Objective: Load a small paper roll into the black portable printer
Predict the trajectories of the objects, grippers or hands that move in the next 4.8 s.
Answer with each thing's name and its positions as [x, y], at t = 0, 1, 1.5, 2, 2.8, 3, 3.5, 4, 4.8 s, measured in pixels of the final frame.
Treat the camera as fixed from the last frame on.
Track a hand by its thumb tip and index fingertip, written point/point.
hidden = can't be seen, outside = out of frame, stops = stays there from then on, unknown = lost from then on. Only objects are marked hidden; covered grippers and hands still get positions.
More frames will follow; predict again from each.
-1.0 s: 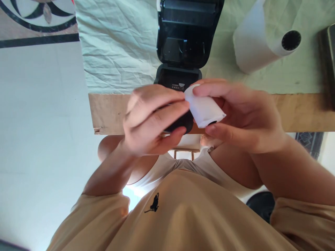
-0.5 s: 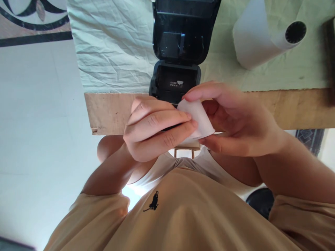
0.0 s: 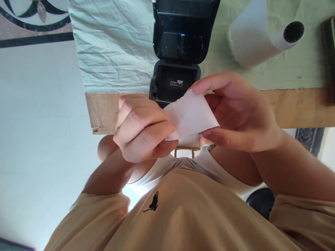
small white paper roll: [202, 112] [202, 114] [198, 120] [192, 125] [193, 126] [198, 131] [193, 129] [196, 132] [195, 136]
left hand: [167, 125]/[170, 130] [158, 128]/[166, 133] [194, 128]/[188, 125] [191, 151]/[184, 143] [196, 141]/[185, 132] [195, 136]/[182, 137] [218, 140]/[208, 128] [201, 147]/[196, 121] [207, 153]/[197, 129]
right hand: [198, 142]/[196, 96] [202, 148]/[197, 103] [201, 152]/[195, 112] [194, 151]/[187, 118] [195, 153]/[187, 115] [198, 159]/[189, 120] [198, 164]/[189, 118] [195, 145]/[194, 126] [196, 145]/[196, 136]

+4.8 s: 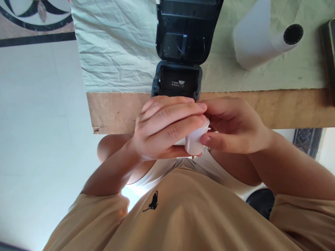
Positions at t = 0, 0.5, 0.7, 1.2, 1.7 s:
small white paper roll: [197, 135] [197, 134] [196, 133] [197, 135] [219, 98]
left hand: [209, 152]/[199, 128] [209, 140]/[200, 129] [207, 138]/[199, 128] [206, 144]/[188, 125] [176, 153]/[167, 152]
right hand: [199, 144]/[198, 135] [194, 148]/[202, 134] [193, 141]/[204, 134] [198, 142]/[202, 135] [220, 95]/[214, 93]

